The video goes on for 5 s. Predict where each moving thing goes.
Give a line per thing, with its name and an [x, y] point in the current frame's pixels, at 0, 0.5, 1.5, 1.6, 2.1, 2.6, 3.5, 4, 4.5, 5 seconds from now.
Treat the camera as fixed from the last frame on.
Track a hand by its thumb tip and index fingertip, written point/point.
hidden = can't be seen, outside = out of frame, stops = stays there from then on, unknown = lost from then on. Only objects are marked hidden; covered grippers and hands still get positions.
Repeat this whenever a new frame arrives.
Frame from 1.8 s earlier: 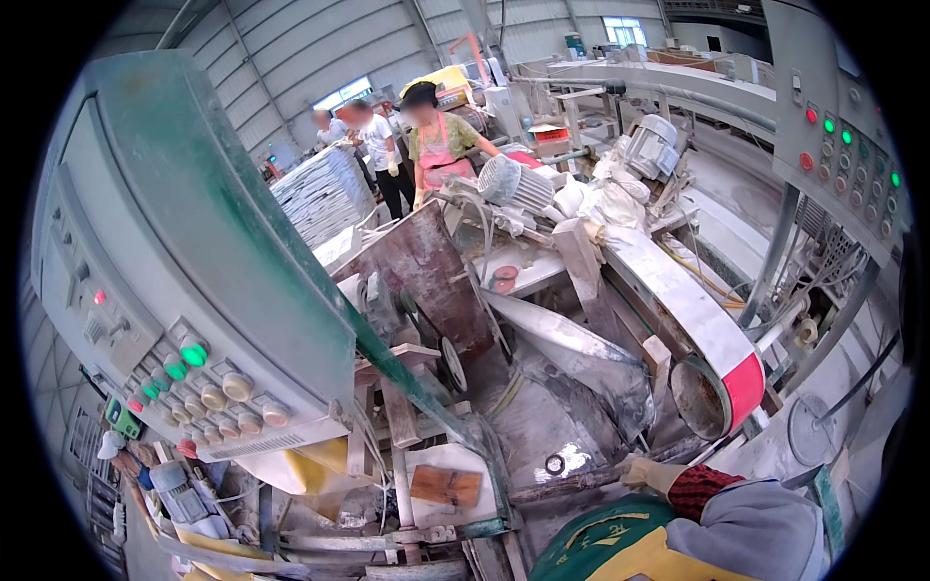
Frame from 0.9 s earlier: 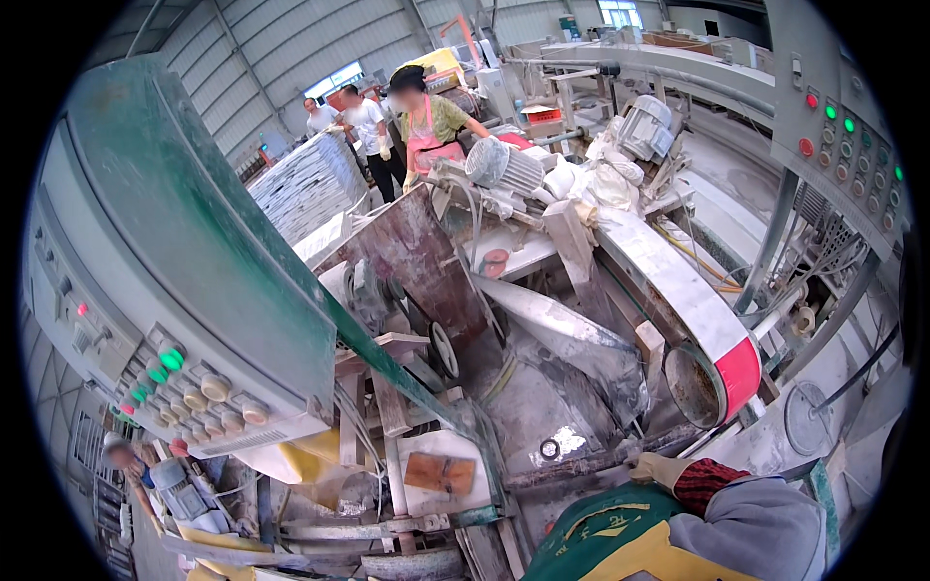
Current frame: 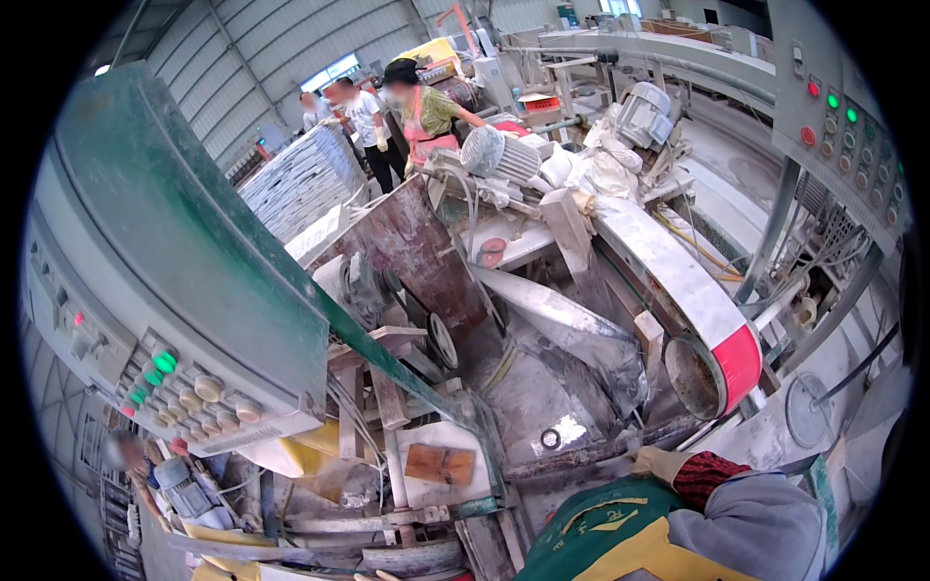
small white stone tile: hidden hidden [432, 518] [476, 471] [660, 363] [723, 343] [720, 337] [719, 330] hidden hidden
left hand: [375, 573]/[355, 578] outside [455, 530]/[418, 516] [499, 487]/[468, 463] [562, 471]/[553, 438] [426, 517]/[404, 501] [381, 557]/[358, 562] [355, 570]/outside [342, 571]/outside [349, 577]/outside
right hand: [628, 471]/[620, 460] [630, 469]/[624, 457] [524, 475]/[509, 465] [513, 470]/[500, 454] [663, 374]/[675, 346] [721, 356]/[745, 341] [714, 350]/[734, 339] [628, 416]/[624, 398] [610, 429]/[603, 413] [609, 442]/[602, 427]

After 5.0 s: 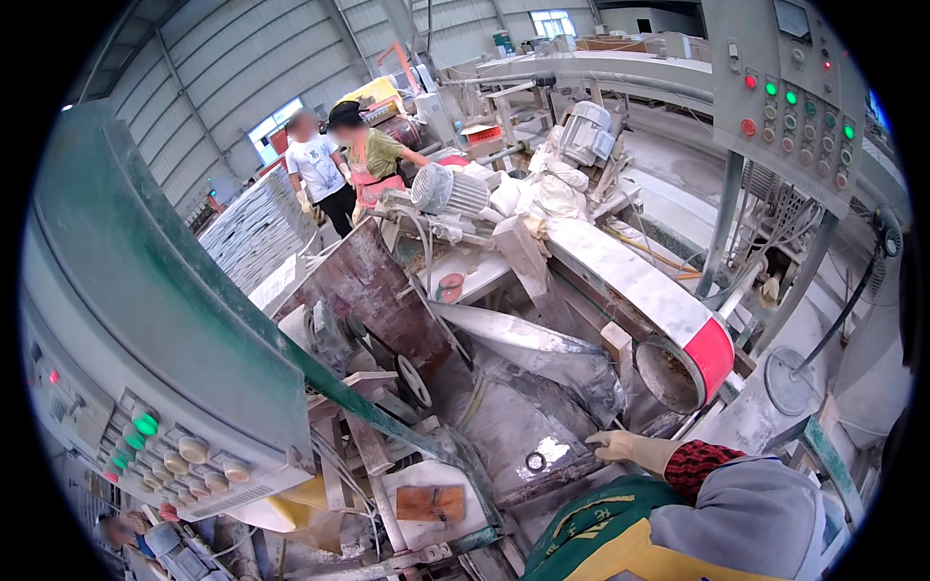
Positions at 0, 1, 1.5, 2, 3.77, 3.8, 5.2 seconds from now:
small white stone tile: hidden [529, 421] [696, 343] [684, 340] hidden hidden hidden
left hand: outside [567, 462]/[542, 434] [494, 503]/[472, 483] [497, 501]/[476, 484] [380, 548]/[383, 545] [375, 558]/[373, 556] outside
right hand: [595, 453]/[585, 441] [538, 454]/[528, 422] [694, 355]/[713, 336] [685, 352]/[704, 336] [556, 462]/[543, 455] [564, 456]/[551, 450] [571, 471]/[561, 463]

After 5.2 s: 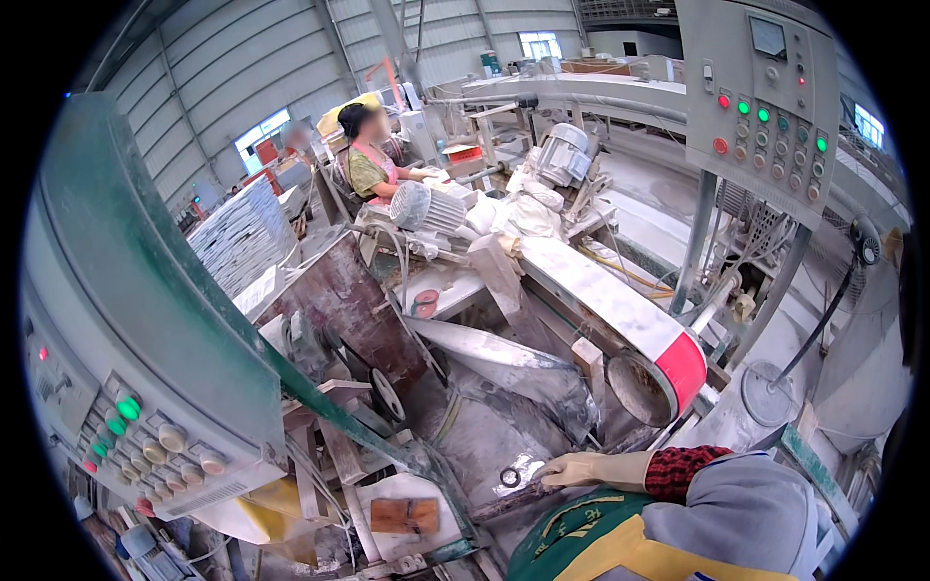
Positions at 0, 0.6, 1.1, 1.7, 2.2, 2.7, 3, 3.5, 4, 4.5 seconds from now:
small white stone tile: hidden hidden [484, 449] [671, 363] [663, 356] hidden hidden hidden hidden hidden
left hand: outside outside [530, 501]/[496, 472] [531, 497]/[521, 477] [523, 503]/[514, 485] [470, 516]/[458, 506] outside outside stops
right hand: [544, 482]/[535, 475] [527, 508]/[516, 509] [507, 471]/[502, 434] [668, 371]/[691, 357] [660, 365]/[681, 355] [661, 363]/[664, 350] [537, 441]/[523, 428] [478, 499]/[463, 491] [458, 545]/[446, 539] [454, 543]/[440, 540]

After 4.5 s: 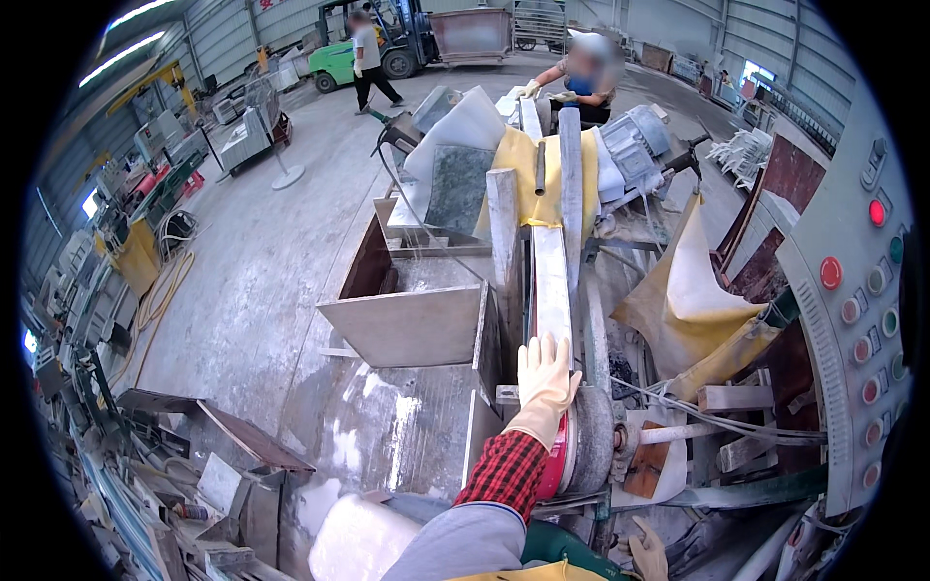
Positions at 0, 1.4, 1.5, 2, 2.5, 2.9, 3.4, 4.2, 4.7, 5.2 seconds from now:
small white stone tile: hidden hidden hidden hidden hidden [549, 392] outside outside outside outside
left hand: [578, 372]/[564, 338] [578, 390]/[565, 355] [578, 391]/[566, 357] [578, 399]/[566, 365] [570, 384]/[553, 350] [554, 430]/[549, 403] outside outside outside [620, 577]/[631, 565]
right hand: [632, 538]/[636, 521] [616, 544]/[625, 523] [615, 545]/[623, 525] [615, 549]/[623, 530] [614, 574]/[623, 556] outside/[619, 579] outside outside stops

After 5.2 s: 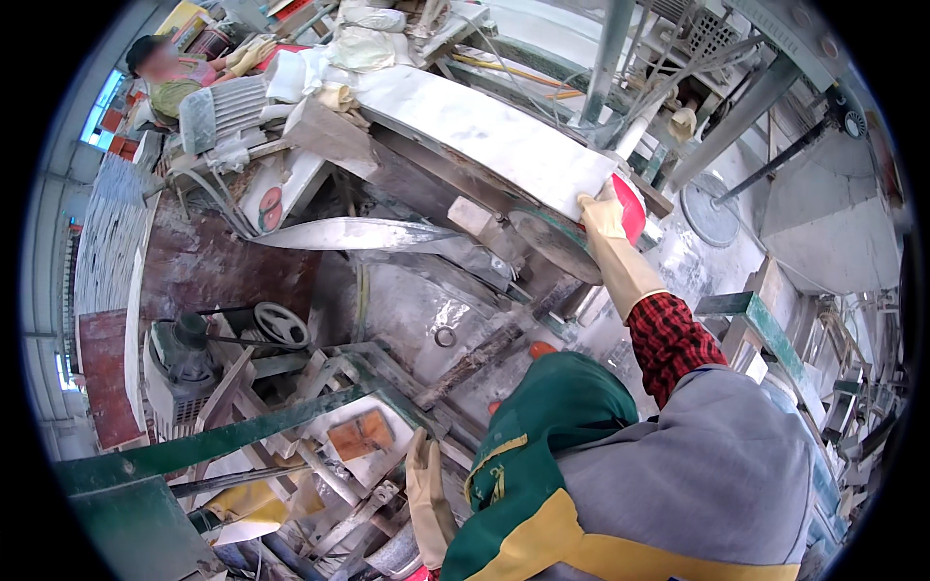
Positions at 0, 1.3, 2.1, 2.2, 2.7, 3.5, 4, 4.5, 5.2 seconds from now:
small white stone tile: hidden hidden hidden hidden [432, 315] [587, 193] [579, 190] hidden hidden
left hand: [436, 446]/[422, 432] outside [374, 526]/[352, 528] [380, 517]/[357, 519] [485, 394]/[450, 358] [435, 416]/[416, 398] [437, 420]/[422, 405] [361, 536]/[347, 551] [372, 579]/outside
right hand: [582, 195]/[607, 175] [446, 367]/[427, 349] [453, 386]/[434, 375] [444, 388]/[427, 377] [463, 343]/[444, 293] [584, 213]/[617, 190] [578, 218]/[602, 189] [434, 405]/[413, 400] [440, 405]/[423, 396]

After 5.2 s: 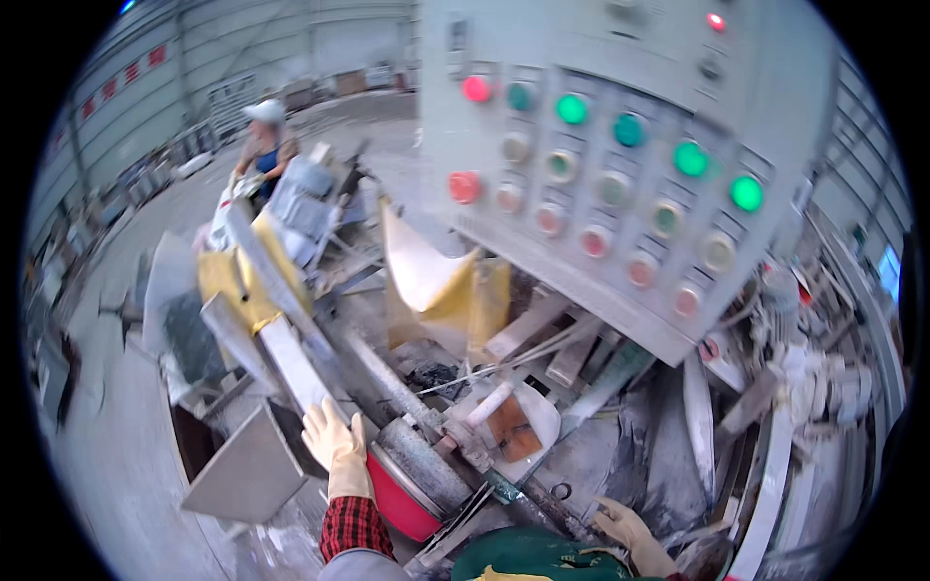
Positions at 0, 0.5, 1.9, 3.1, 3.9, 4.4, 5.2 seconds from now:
small white stone tile: hidden hidden [644, 477] [732, 572] [740, 565] hidden hidden
left hand: [354, 423]/[321, 404] [348, 419]/[317, 407] [634, 520]/[644, 483] [387, 439]/[368, 429] [372, 447]/[350, 438] [383, 449]/[363, 440] unknown
right hand: [596, 517]/[594, 500] [593, 520]/[591, 500] [637, 491]/[633, 471] [723, 578]/[735, 578] [715, 563]/[719, 554] [627, 532]/[625, 516] [600, 533]/[596, 521]

